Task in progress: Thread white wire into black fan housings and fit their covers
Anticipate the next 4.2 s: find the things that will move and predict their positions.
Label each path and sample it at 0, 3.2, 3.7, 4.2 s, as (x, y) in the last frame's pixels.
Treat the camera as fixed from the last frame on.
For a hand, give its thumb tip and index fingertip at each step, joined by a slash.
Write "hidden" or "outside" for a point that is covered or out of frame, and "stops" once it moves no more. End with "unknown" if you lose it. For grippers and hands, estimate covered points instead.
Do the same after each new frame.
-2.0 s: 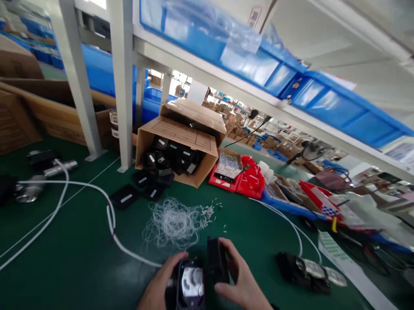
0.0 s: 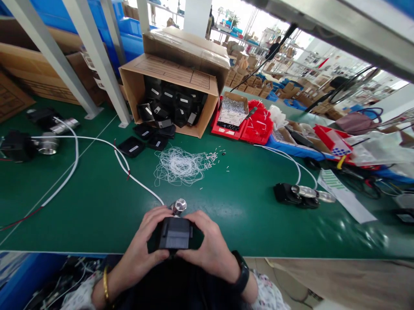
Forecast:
black fan housing with white wire and metal fitting: (175, 231) hidden hidden (202, 196)
right hand: (179, 256)/(181, 226) (257, 176)/(261, 168) unknown

